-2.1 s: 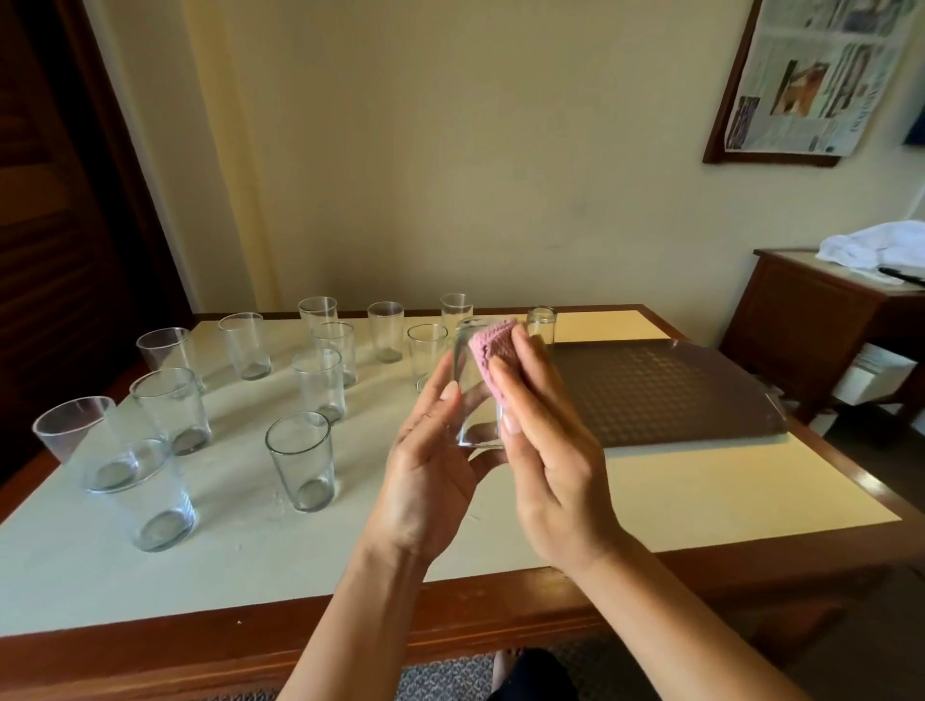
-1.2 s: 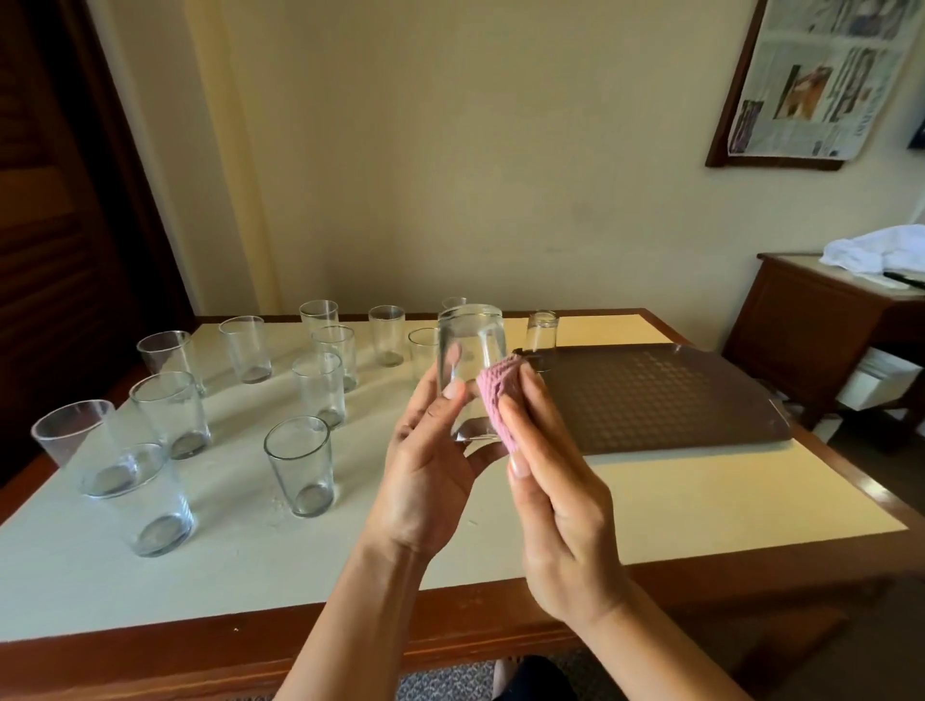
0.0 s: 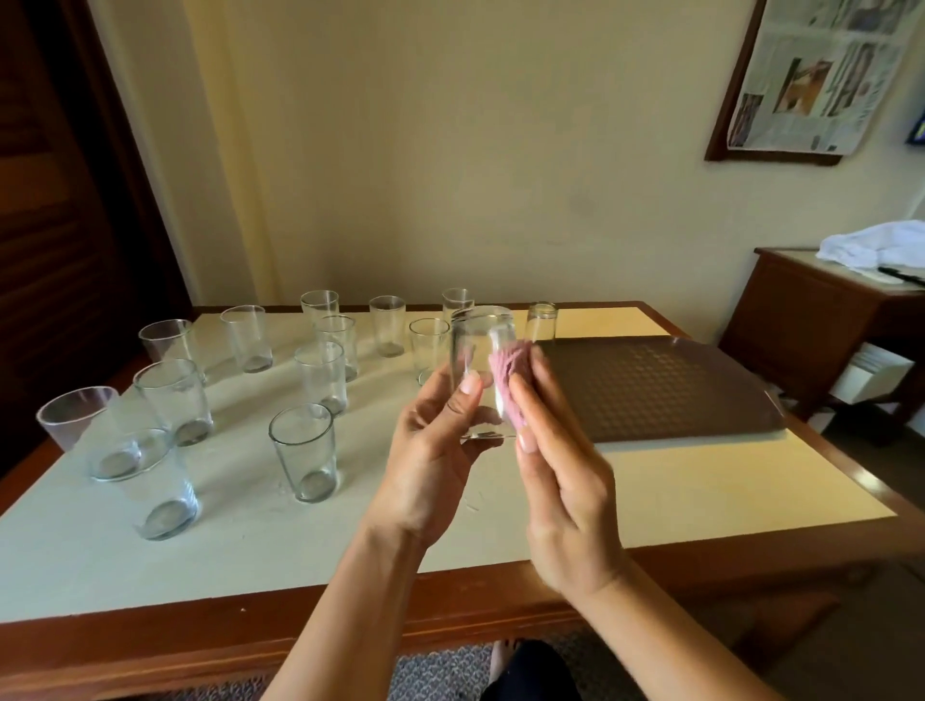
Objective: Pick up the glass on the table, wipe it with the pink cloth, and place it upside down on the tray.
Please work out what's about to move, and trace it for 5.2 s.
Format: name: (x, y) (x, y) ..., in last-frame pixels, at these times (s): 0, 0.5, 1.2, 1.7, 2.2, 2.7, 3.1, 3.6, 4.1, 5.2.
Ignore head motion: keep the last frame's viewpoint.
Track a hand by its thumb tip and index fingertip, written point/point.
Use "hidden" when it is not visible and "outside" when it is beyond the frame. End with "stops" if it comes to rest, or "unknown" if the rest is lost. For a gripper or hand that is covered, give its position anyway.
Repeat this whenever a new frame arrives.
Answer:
clear drinking glass: (484, 371) (486, 402) (484, 435) (497, 438) (517, 423) (591, 386) (582, 373) (583, 362) (590, 352) (574, 328)
pink cloth: (509, 376) (489, 342) (486, 398) (515, 393) (515, 381) (655, 408) (648, 403) stops
left hand: (493, 383)/(489, 358) (522, 429)/(488, 355) (515, 460)/(480, 384) (527, 472)/(486, 394) (544, 452)/(512, 380) (620, 409)/(590, 359) (611, 381)/(575, 338) (609, 366)/(574, 339) (636, 371)/(606, 322) (594, 352)/(587, 301)
right hand: (519, 432)/(513, 379) (520, 374)/(497, 330) (523, 426)/(486, 383) (554, 407)/(519, 376) (554, 401)/(520, 367) (675, 424)/(648, 397) (662, 426)/(646, 398) (654, 434)/(649, 403) (655, 432)/(651, 402) (659, 425)/(648, 403)

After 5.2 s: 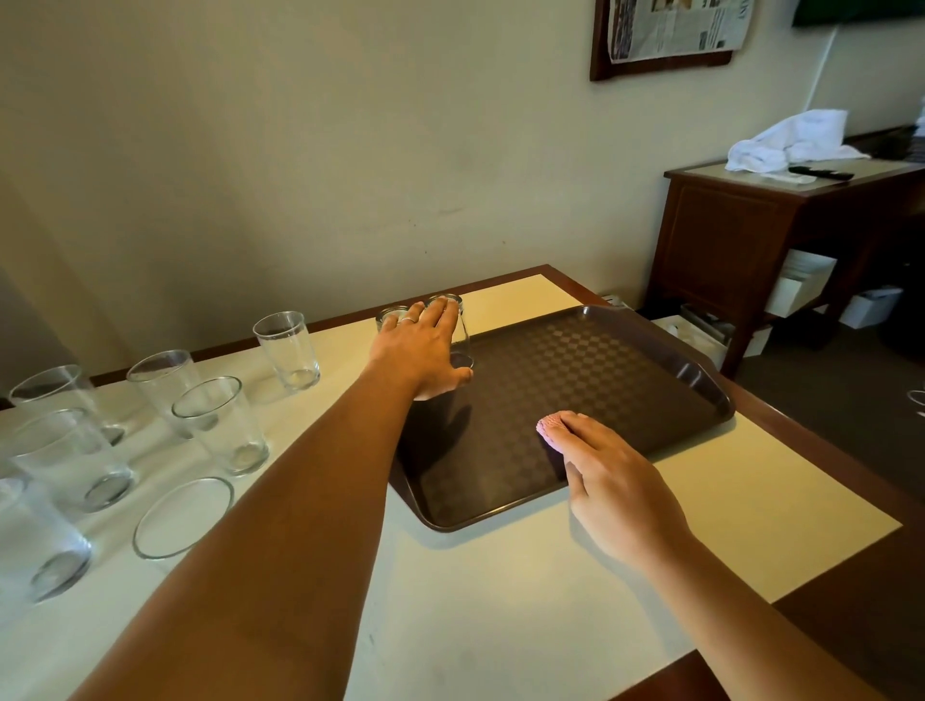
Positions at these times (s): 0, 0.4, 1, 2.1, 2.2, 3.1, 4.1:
clear drinking glass: (195, 535) (195, 535) (195, 535) (153, 573) (121, 602) (97, 684) (52, 566)
pink cloth: (546, 429) (547, 429) (553, 428) (334, 592) (330, 600) (343, 590) outside
left hand: (474, 365)/(453, 295) (473, 364)/(456, 295) (421, 447)/(395, 385) (144, 577)/(148, 562) (110, 607)/(134, 591) outside/(123, 599) outside/(43, 545)
right hand: (568, 463)/(552, 429) (568, 463)/(552, 429) (576, 462)/(552, 426) (371, 622)/(327, 563) (361, 632)/(324, 570) (376, 617)/(329, 564) outside

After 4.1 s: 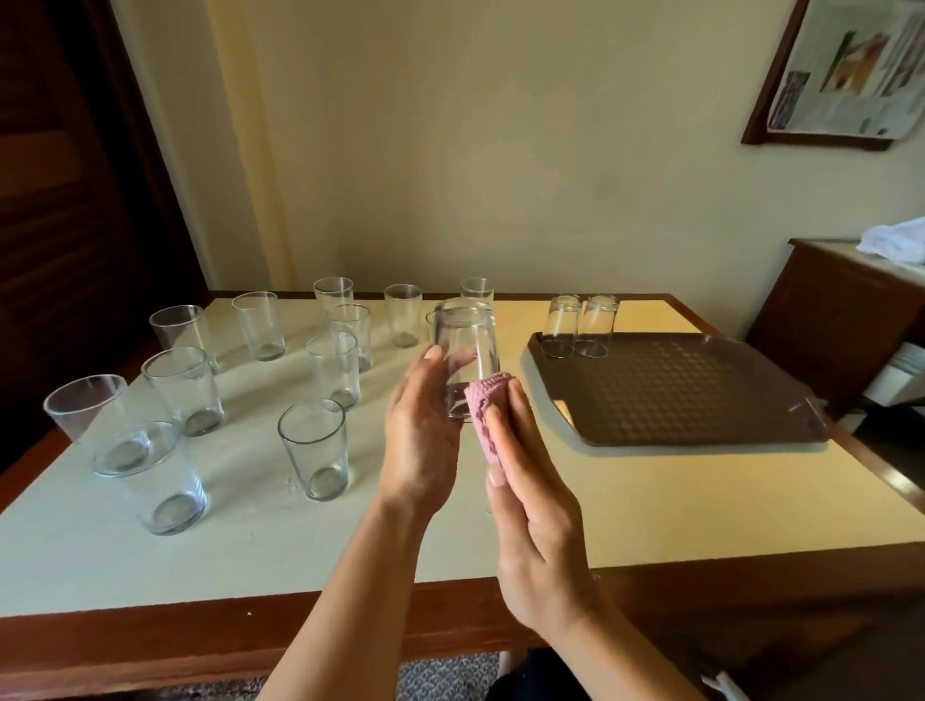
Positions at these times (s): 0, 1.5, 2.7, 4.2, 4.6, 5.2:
clear drinking glass: (467, 361) (474, 381) (488, 380) (497, 372) (507, 380) (499, 379)
pink cloth: (488, 409) (495, 414) (520, 402) (512, 371) (527, 359) (527, 384)
left hand: (445, 353)/(467, 350) (477, 376)/(491, 365) (493, 382)/(501, 350) (471, 382)/(491, 365) (470, 378)/(499, 363) (495, 383)/(505, 355)
right hand: (491, 463)/(489, 406) (496, 472)/(495, 411) (520, 462)/(521, 403) (519, 431)/(516, 379) (532, 421)/(531, 366) (529, 439)/(524, 376)

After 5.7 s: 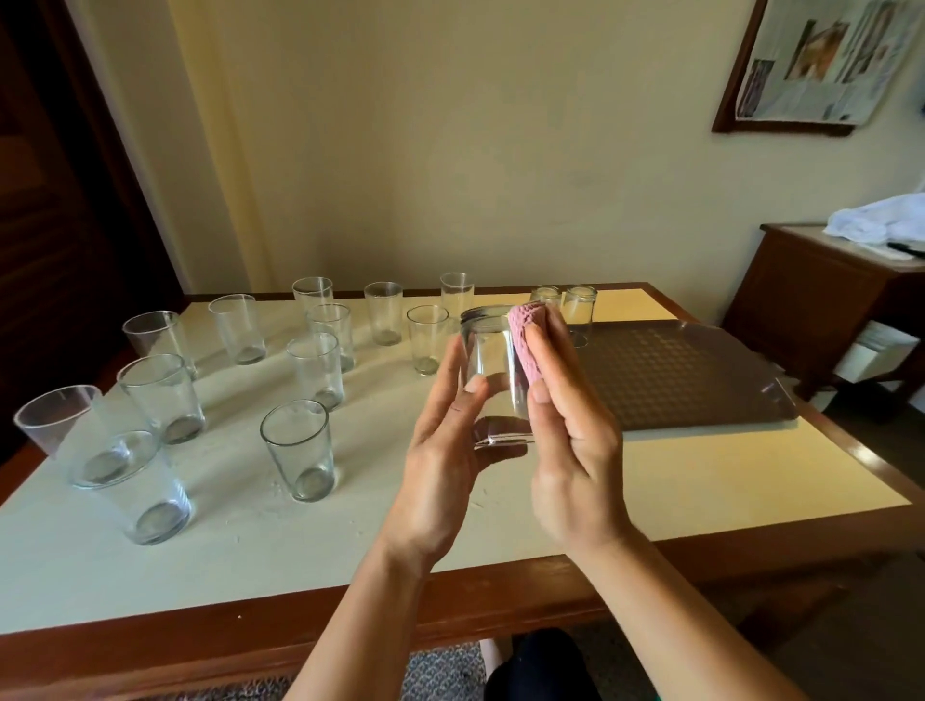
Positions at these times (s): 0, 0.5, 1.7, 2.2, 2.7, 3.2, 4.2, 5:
clear drinking glass: (496, 376) (477, 359) (477, 362) (473, 366) (484, 380) (493, 378) (471, 362) (483, 368)
pink cloth: (526, 335) (505, 356) (507, 354) (504, 384) (512, 380) (515, 343) (498, 356) (500, 339)
left hand: (486, 383)/(471, 332) (479, 361)/(487, 325) (481, 371)/(476, 334) (490, 370)/(495, 337) (472, 371)/(485, 334) (483, 385)/(479, 326) (480, 372)/(479, 335) (483, 373)/(490, 342)
right hand: (528, 383)/(527, 327) (510, 412)/(508, 353) (513, 411)/(511, 353) (508, 438)/(503, 384) (511, 434)/(509, 372) (519, 398)/(518, 342) (511, 412)/(505, 358) (516, 398)/(504, 350)

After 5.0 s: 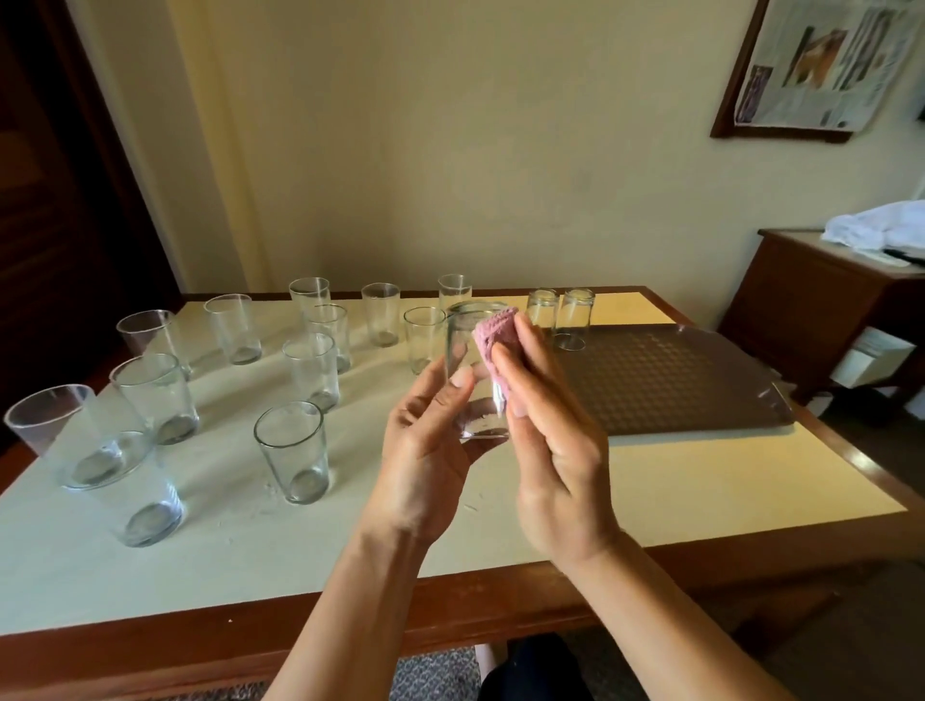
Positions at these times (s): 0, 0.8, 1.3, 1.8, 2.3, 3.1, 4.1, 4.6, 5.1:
clear drinking glass: (478, 370) (489, 353) (487, 352) (480, 359) (502, 362) (502, 374) (485, 435) (483, 432) (497, 439)
pink cloth: (496, 341) (523, 330) (511, 351) (498, 386) (525, 352) (530, 342) (477, 386) (506, 392) (494, 387)
left hand: (478, 376)/(485, 344) (488, 370)/(480, 333) (482, 354)/(488, 334) (470, 348)/(471, 320) (481, 363)/(501, 332) (500, 378)/(509, 349) (518, 456)/(491, 389) (514, 457)/(487, 392) (533, 455)/(506, 393)
right hand: (511, 401)/(499, 352) (531, 388)/(528, 334) (519, 408)/(517, 353) (509, 443)/(501, 391) (524, 413)/(532, 350) (540, 394)/(549, 336) (511, 407)/(479, 369) (545, 415)/(513, 373) (531, 415)/(498, 372)

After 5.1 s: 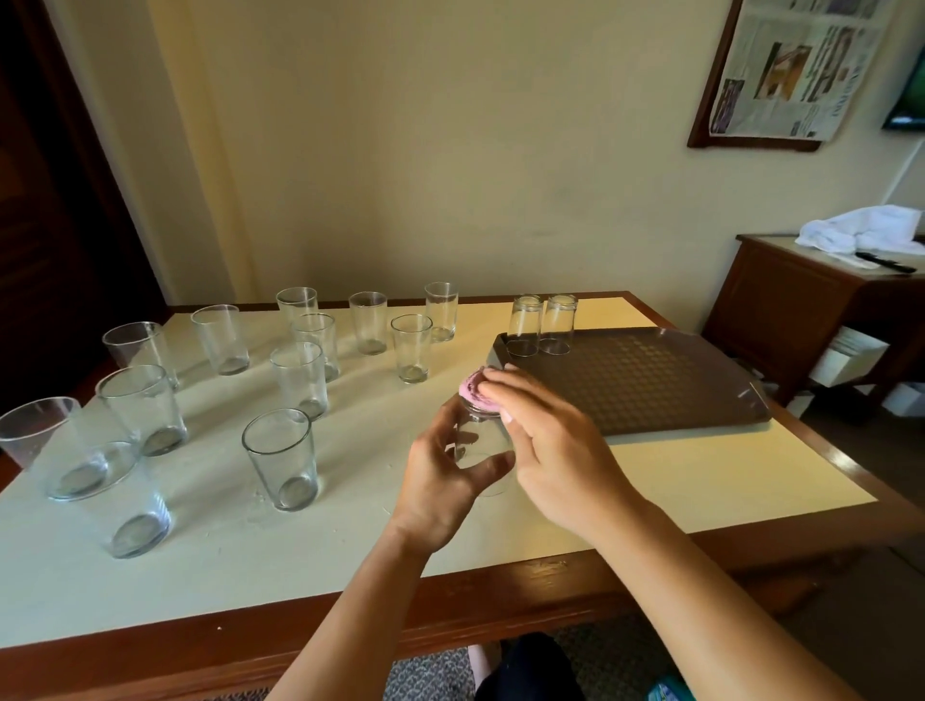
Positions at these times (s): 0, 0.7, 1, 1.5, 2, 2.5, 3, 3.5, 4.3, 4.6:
clear drinking glass: (483, 442) (512, 433) (545, 400) (593, 370) (611, 370) (622, 359) (610, 328) (600, 321) (602, 321) (607, 316)
pink cloth: (478, 392) (507, 391) (614, 391) (667, 403) stops
left hand: (517, 457)/(490, 397) (542, 448)/(514, 390) (571, 414)/(547, 368) (614, 385)/(586, 344) (629, 384)/(598, 341) (641, 385)/(631, 331) (620, 353)/(618, 302) (605, 350)/(607, 295) (610, 350)/(616, 298) (615, 367)/(619, 321)
right hand: (514, 418)/(482, 377) (547, 420)/(516, 380) (642, 413)/(617, 380) (678, 432)/(662, 399) (669, 436)/(663, 406) stops

